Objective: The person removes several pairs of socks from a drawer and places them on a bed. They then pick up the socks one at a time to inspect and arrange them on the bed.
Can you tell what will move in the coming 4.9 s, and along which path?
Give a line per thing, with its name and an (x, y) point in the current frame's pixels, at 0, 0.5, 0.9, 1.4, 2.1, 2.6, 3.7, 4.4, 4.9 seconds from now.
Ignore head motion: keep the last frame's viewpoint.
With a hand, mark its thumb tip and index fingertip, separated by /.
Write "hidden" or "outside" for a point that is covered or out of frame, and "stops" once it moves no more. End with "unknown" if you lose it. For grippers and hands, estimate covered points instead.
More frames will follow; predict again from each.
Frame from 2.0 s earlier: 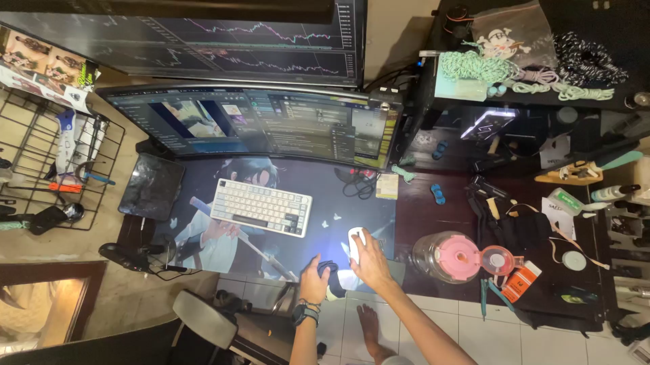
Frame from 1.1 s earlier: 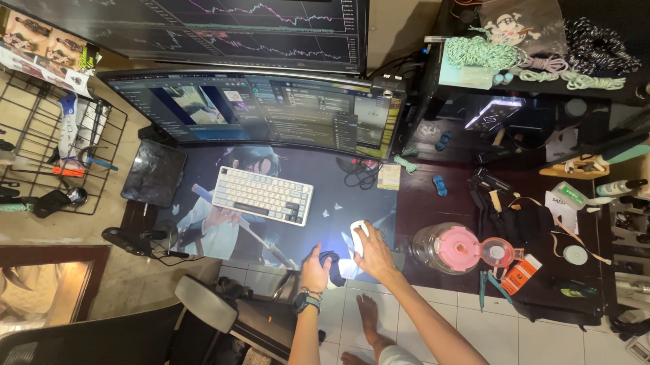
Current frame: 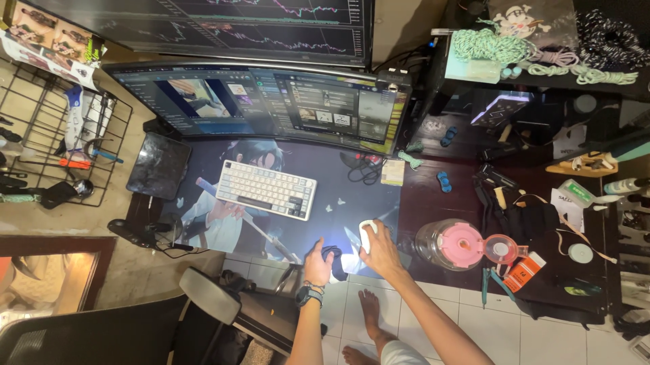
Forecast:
white computer mouse: (368, 235) (368, 238) (367, 239) (363, 239) (360, 298) stops
black and pale green sock: (334, 261) (335, 261) (334, 262) (332, 263) (316, 331) outside outside outside outside
black sock with pale grid-patterned sole: hidden hidden hidden hidden (320, 361) outside outside outside outside
left hand: (331, 252)/(321, 237) (333, 252)/(322, 237) (331, 254)/(321, 239) (329, 255)/(319, 239) (309, 339)/(306, 328) outside outside outside outside
right hand: (363, 250)/(364, 227) (362, 253)/(364, 229) (362, 255)/(362, 231) (358, 254)/(359, 231) (314, 351)/(325, 349) outside outside outside outside

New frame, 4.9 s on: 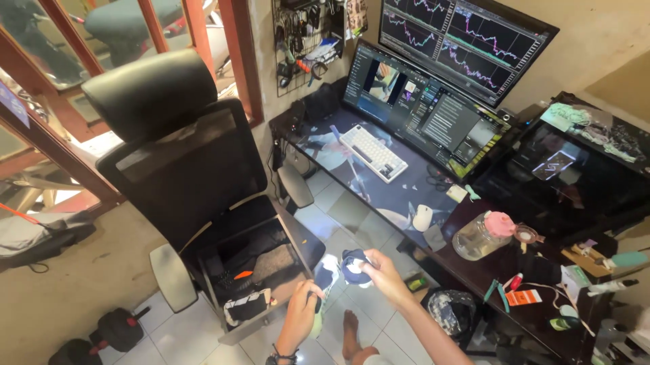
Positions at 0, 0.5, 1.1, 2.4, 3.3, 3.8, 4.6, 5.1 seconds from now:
black and pale green sock: (354, 267) (337, 265) (333, 286) outside outside outside outside outside
black sock with pale grid-patterned sole: (323, 285) (309, 303) (341, 315) outside outside outside outside outside
left hand: (314, 296)/(320, 295) (310, 285)/(302, 289) (320, 293)/(322, 286) outside outside outside outside outside
right hand: (361, 264)/(356, 259) (342, 264)/(339, 262) (349, 285)/(335, 268) outside outside outside outside outside

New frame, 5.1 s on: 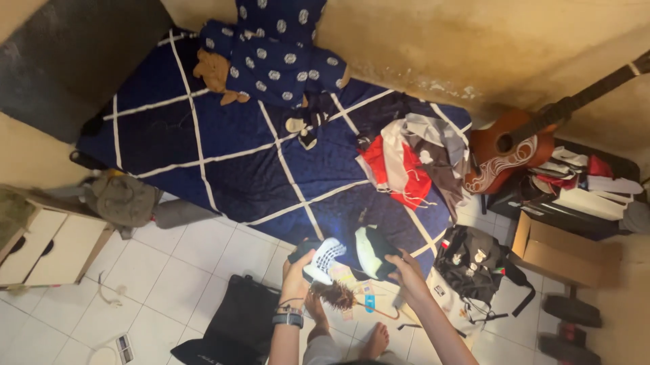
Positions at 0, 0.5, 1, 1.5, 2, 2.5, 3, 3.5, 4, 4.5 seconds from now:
black and pale green sock: (375, 252) (323, 225) (293, 198) (264, 113) stops
black sock with pale grid-patterned sole: (319, 258) (258, 237) (247, 214) (250, 168) (264, 150) (272, 139) (264, 138) (249, 139) (254, 118) (266, 122)
left hand: (311, 251)/(310, 240) (225, 226)/(229, 221) (216, 190)/(222, 184) (226, 138)/(226, 136) (240, 123)/(241, 110) (249, 106)/(251, 95) (224, 92)/(229, 91) (207, 84)/(217, 85) (207, 62)/(216, 61) (216, 76)/(225, 76)
right hand: (390, 260)/(392, 252) (310, 215)/(314, 209) (280, 180)/(282, 179) (270, 127)/(278, 125) (252, 122)/(257, 113) (253, 102)/(253, 102) (246, 107)/(247, 93) (228, 93)/(229, 90) (209, 67)/(219, 64) (240, 69)/(240, 71)

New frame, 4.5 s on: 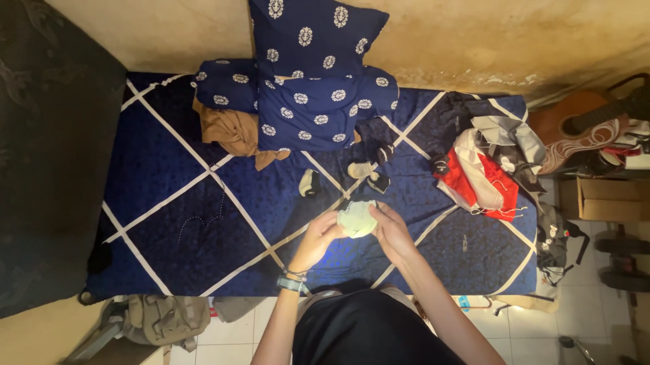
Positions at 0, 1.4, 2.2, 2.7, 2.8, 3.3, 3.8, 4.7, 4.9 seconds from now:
black sock with pale grid-patterned sole: (357, 218) (359, 215) (346, 218) (334, 231) (330, 225) (297, 152) (297, 152) hidden hidden
left hand: (345, 229)/(351, 219) (343, 216)/(342, 213) (336, 228)/(332, 218) (313, 228)/(317, 219) (304, 221)/(305, 211) (324, 231)/(328, 230) (470, 279)/(472, 282) outside outside
right hand: (373, 206)/(365, 203) (358, 225)/(364, 205) (353, 229)/(350, 221) (348, 222)/(341, 218) (342, 216)/(347, 208) (364, 235)/(360, 229) (477, 329)/(481, 308) outside outside

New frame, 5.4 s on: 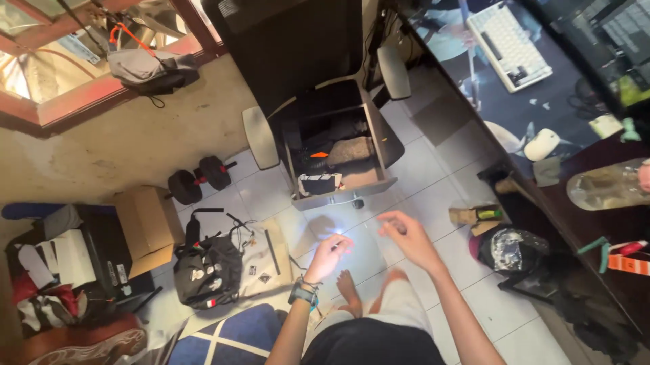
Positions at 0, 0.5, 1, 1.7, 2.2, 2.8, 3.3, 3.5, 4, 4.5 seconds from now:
black sock with white pattern: (319, 184) (319, 184) (324, 196) (317, 196) (321, 179) (323, 173) (334, 174) (341, 159) (342, 162) (343, 148)
left hand: (346, 243)/(349, 243) (311, 224)/(312, 218) (312, 216)/(312, 210) (327, 197)/(325, 197) (305, 176)/(315, 173) (298, 151)/(308, 147) (315, 143)/(323, 144) (318, 147)/(324, 142) (337, 160)/(327, 146) (316, 153)/(322, 138)
right hand: (386, 227)/(381, 220) (334, 189)/(333, 189) (304, 194)/(311, 191) (335, 200)/(334, 194) (337, 181)/(322, 174) (334, 160)/(318, 151) (349, 146)/(326, 147) (345, 144)/(335, 142) (347, 139)/(340, 150) (367, 113)/(373, 116)

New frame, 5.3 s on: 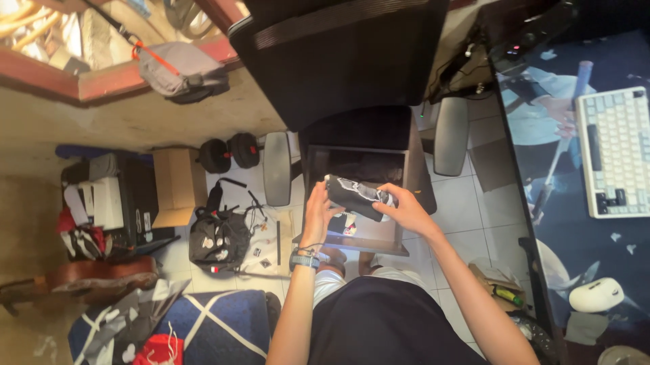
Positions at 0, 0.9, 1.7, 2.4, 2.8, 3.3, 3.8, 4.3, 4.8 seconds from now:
black sock with white pattern: (356, 197) (310, 269) (327, 263) outside outside outside outside outside outside
black sock with grey-white pattern: (340, 222) (341, 222) (332, 222) outside outside outside outside outside outside
left hand: (324, 188)/(332, 183) (300, 264)/(290, 253) (334, 257)/(324, 249) outside outside outside outside outside outside
right hand: (374, 206)/(375, 199) (343, 231)/(346, 232) (344, 250)/(348, 250) outside outside outside outside outside outside

